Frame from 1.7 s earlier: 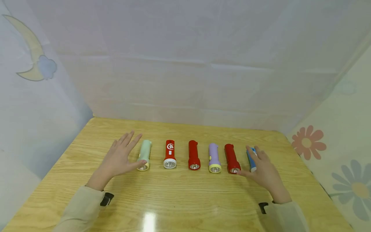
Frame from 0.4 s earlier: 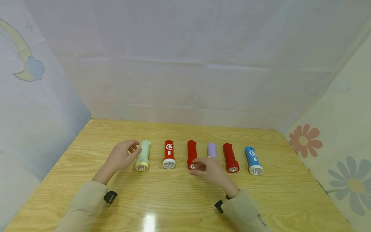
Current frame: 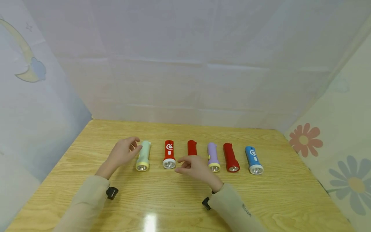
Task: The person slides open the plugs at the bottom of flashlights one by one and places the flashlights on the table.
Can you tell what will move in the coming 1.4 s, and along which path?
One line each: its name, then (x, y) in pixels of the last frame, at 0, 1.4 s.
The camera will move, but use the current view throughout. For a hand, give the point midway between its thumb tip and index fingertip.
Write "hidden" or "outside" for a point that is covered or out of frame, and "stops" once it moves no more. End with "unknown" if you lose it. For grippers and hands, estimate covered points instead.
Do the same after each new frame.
right hand: (180, 168) (149, 168)

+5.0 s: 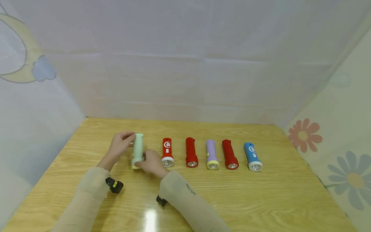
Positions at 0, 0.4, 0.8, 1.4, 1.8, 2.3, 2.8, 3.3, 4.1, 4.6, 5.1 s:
left hand: (138, 134) (136, 133) (136, 134) (138, 138) (138, 142) (137, 144) (136, 144) (136, 145) stops

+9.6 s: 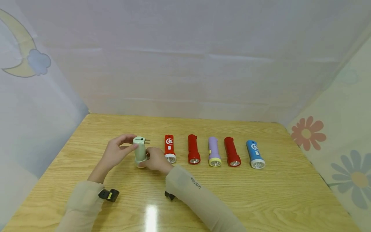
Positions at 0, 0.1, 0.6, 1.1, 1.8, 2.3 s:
left hand: (140, 141) (140, 140) (141, 137) (142, 134) (144, 130) (145, 131)

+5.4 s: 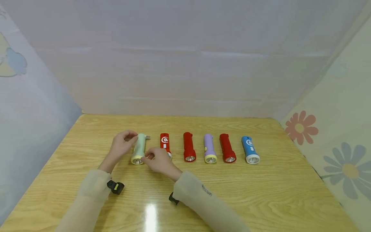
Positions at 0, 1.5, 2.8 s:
left hand: (140, 136) (150, 143) (161, 135)
right hand: (145, 159) (174, 159) (169, 155)

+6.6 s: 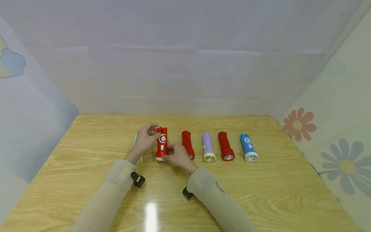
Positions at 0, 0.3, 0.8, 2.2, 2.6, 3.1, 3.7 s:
left hand: (163, 130) (163, 130) (163, 133) (163, 144) (159, 142) (161, 139) (162, 140)

